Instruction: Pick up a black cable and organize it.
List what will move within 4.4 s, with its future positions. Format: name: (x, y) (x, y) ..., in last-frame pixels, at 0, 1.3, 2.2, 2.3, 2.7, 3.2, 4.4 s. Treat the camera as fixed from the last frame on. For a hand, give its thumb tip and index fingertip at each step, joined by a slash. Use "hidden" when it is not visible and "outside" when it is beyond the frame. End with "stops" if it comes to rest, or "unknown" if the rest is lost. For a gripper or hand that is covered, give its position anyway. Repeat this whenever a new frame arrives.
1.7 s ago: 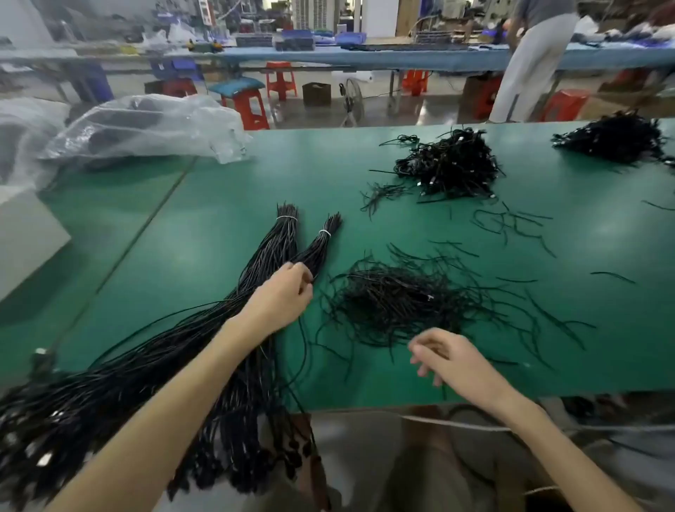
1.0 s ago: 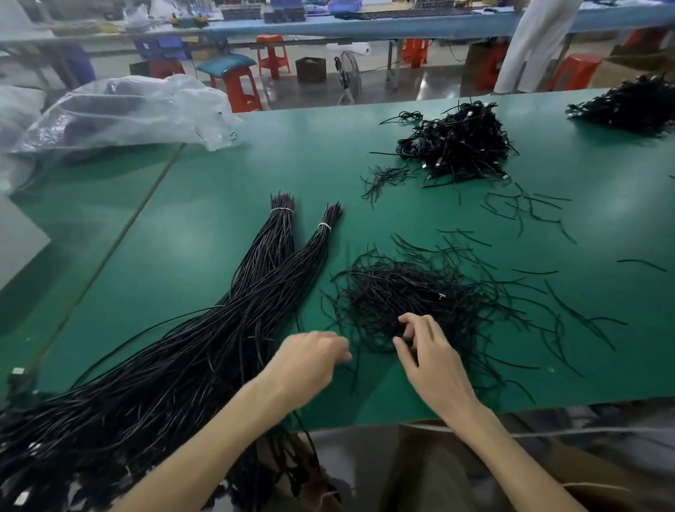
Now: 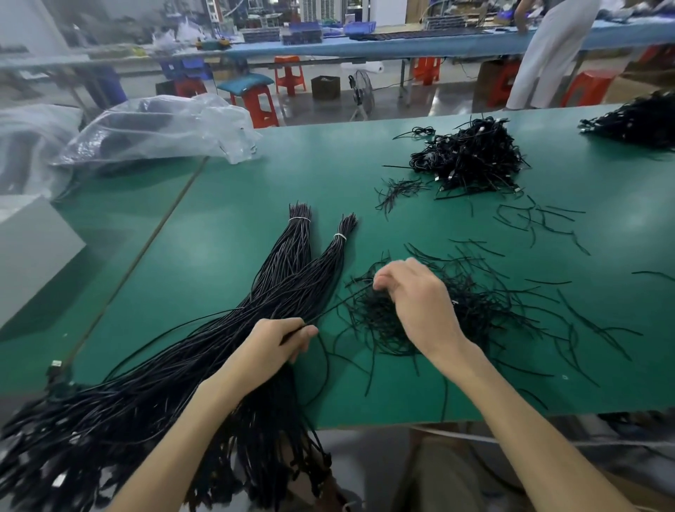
black USB cable: (332, 308) (366, 323) (368, 342) (363, 339) (369, 345) (342, 322) (327, 323)
left hand: (313, 325)/(302, 347) (347, 312)/(351, 313) (378, 334)/(395, 367) (382, 333)/(398, 361) (389, 344)/(401, 389) (344, 300)/(377, 297) (319, 288)/(339, 307)
right hand: (382, 280)/(380, 283) (409, 345)/(398, 342) (388, 352)/(402, 369) (392, 350)/(395, 372) (390, 350)/(401, 373) (354, 324)/(367, 358) (349, 337)/(362, 355)

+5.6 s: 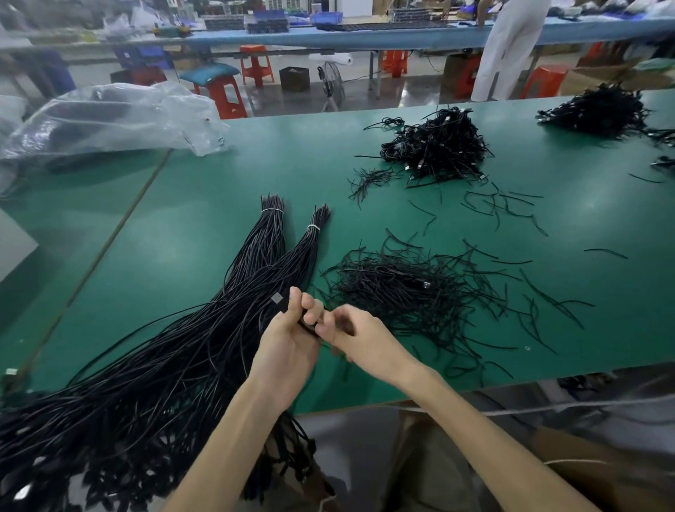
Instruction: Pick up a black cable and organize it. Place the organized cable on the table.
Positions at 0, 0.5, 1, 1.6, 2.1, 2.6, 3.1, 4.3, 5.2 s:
black USB cable: (305, 321) (331, 313) (316, 360) (334, 331) (327, 320) (321, 321) (318, 319) (352, 336) (343, 339)
black twist tie: hidden hidden hidden hidden hidden (398, 295) (383, 269) (371, 320) (339, 350)
left hand: (295, 286)/(310, 309) (319, 316)/(338, 317) (331, 333)/(320, 356) (324, 321)/(323, 338) (326, 315)/(318, 346) (321, 317)/(316, 346) (319, 311)/(316, 339) (350, 324)/(332, 364) (331, 331)/(324, 357)
right hand: (312, 323)/(320, 330) (323, 331)/(318, 310) (347, 350)/(328, 348) (336, 335)/(341, 327) (347, 308)/(358, 265) (396, 294)/(399, 295) (382, 265)/(386, 258) (331, 353)/(328, 309) (340, 350)/(341, 344)

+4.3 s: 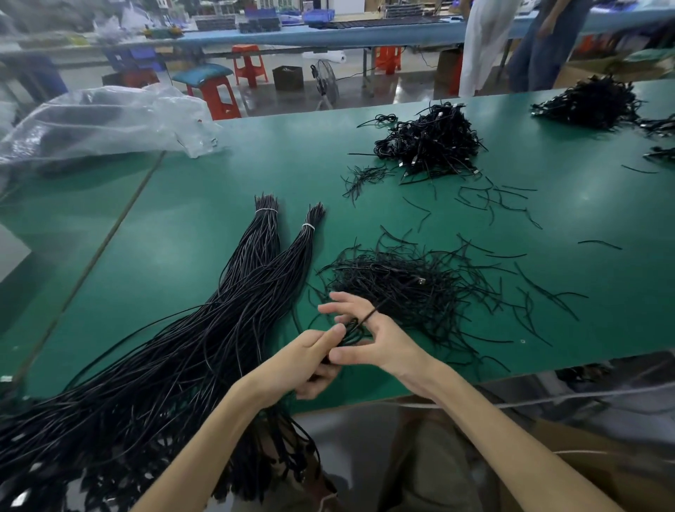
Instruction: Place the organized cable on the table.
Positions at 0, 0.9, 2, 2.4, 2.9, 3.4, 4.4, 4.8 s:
black USB cable: (346, 335) (337, 337) (329, 334) (332, 333) (325, 343) (335, 327) (332, 316) (330, 316)
black twist tie: (365, 318) (334, 349) (328, 344) (329, 345) (330, 346) (345, 323) (343, 312) (336, 309)
left hand: (345, 323)/(327, 363) (326, 330)/(319, 356) (322, 327)/(311, 350) (326, 321)/(316, 350) (328, 315)/(321, 370) (317, 337)/(334, 317) (329, 330)/(345, 304) (335, 302)/(325, 314)
right hand: (326, 352)/(321, 308) (335, 349)/(336, 343) (326, 339)/(334, 352) (318, 350)/(328, 352) (330, 345)/(342, 369) (348, 326)/(359, 347) (347, 318)/(352, 326) (339, 312)/(346, 319)

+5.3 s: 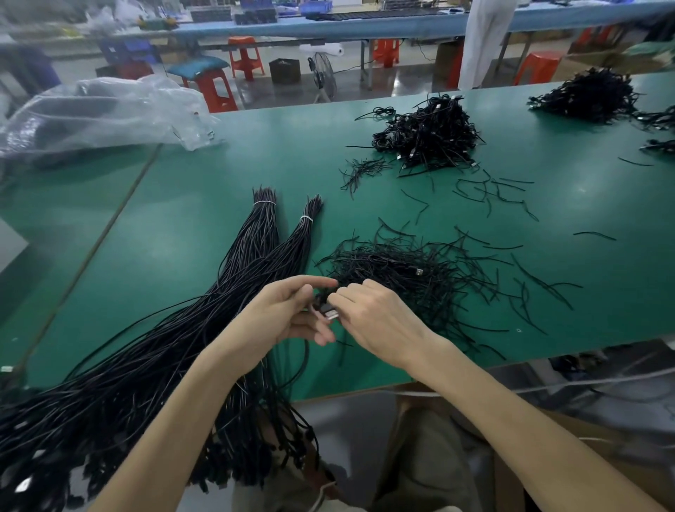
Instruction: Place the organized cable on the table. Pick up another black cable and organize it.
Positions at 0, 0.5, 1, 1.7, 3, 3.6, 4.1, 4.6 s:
black USB cable: (326, 305) (328, 280) (327, 289) (314, 308) (397, 258) (413, 246) stops
black USB cable: hidden hidden hidden hidden (236, 300) (305, 286) (294, 290) (310, 256)
left hand: (309, 288)/(332, 289) (330, 281)/(321, 311) (327, 281)/(302, 314) (311, 302)/(319, 328) (249, 305)/(239, 312) (319, 273)/(318, 287) (271, 281)/(280, 292) (216, 248)/(267, 249)
right hand: (337, 304)/(338, 312) (339, 284)/(345, 296) (330, 302)/(334, 313) (332, 300)/(336, 303) (400, 255)/(396, 263) (332, 301)/(323, 255) (321, 270)/(327, 302) (384, 266)/(383, 294)

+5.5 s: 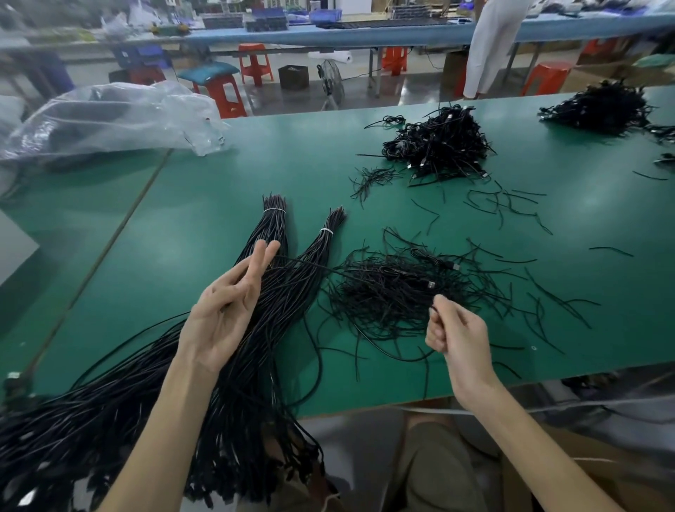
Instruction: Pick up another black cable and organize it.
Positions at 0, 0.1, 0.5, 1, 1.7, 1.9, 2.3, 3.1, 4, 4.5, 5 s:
black USB cable: (343, 272) (346, 287) (322, 291) (313, 308) (323, 348) (327, 336) (319, 310) (313, 313) (305, 307) (274, 307) (275, 313)
left hand: (258, 289)/(272, 259) (267, 291)/(280, 260) (305, 296)/(320, 273) (288, 276)/(317, 277) (318, 342)/(328, 376) (337, 345)/(349, 349) (321, 299)/(354, 292) (309, 296)/(337, 288) (313, 310)/(329, 298) (263, 273)/(273, 280) (269, 283)/(284, 307)
right hand: (435, 301)/(432, 328) (413, 311)/(406, 323) (333, 295)/(324, 288) (324, 316)/(324, 309) (329, 331)/(370, 361) (337, 303)/(355, 343) (323, 307)/(325, 344) (321, 314)/(340, 352) (316, 294)/(345, 335) (315, 315)/(348, 347) (313, 343)/(313, 298)

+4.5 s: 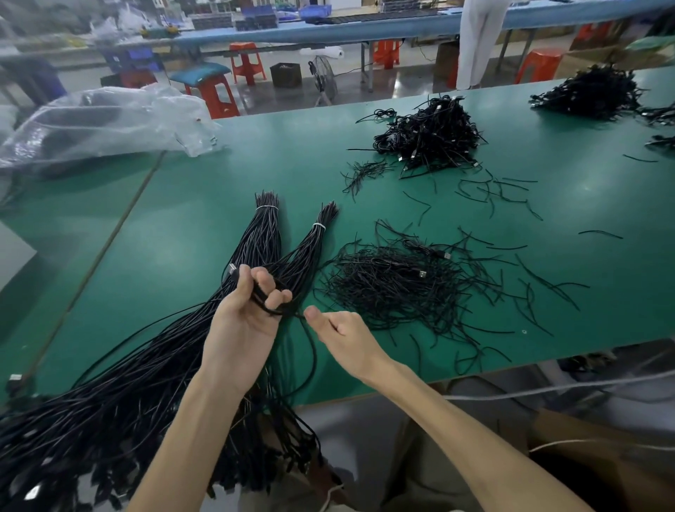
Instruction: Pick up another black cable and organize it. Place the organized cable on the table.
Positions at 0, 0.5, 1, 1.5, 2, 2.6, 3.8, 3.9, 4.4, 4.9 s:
black USB cable: (264, 300) (265, 306) (300, 312) (311, 315) (312, 338) (284, 302) (312, 304) (316, 297) (321, 293) (326, 297)
black twist tie: hidden hidden hidden hidden hidden hidden (362, 274) (345, 288) (333, 309) (340, 305)
left hand: (252, 268)/(261, 273) (258, 277)/(273, 300) (303, 295)/(319, 311) (304, 312)/(313, 322) (310, 331)/(306, 341) (277, 295)/(280, 319) (304, 304)/(317, 319) (310, 300)/(322, 315) (312, 289)/(328, 310) (317, 291)/(328, 317)
right hand: (304, 306)/(339, 337) (304, 334)/(303, 290) (305, 334)/(299, 297) (304, 337)/(305, 310) (325, 335)/(318, 336) (355, 283)/(363, 266) (361, 261)/(359, 266) (344, 277)/(341, 283) (340, 298)/(335, 308) (352, 301)/(348, 316)

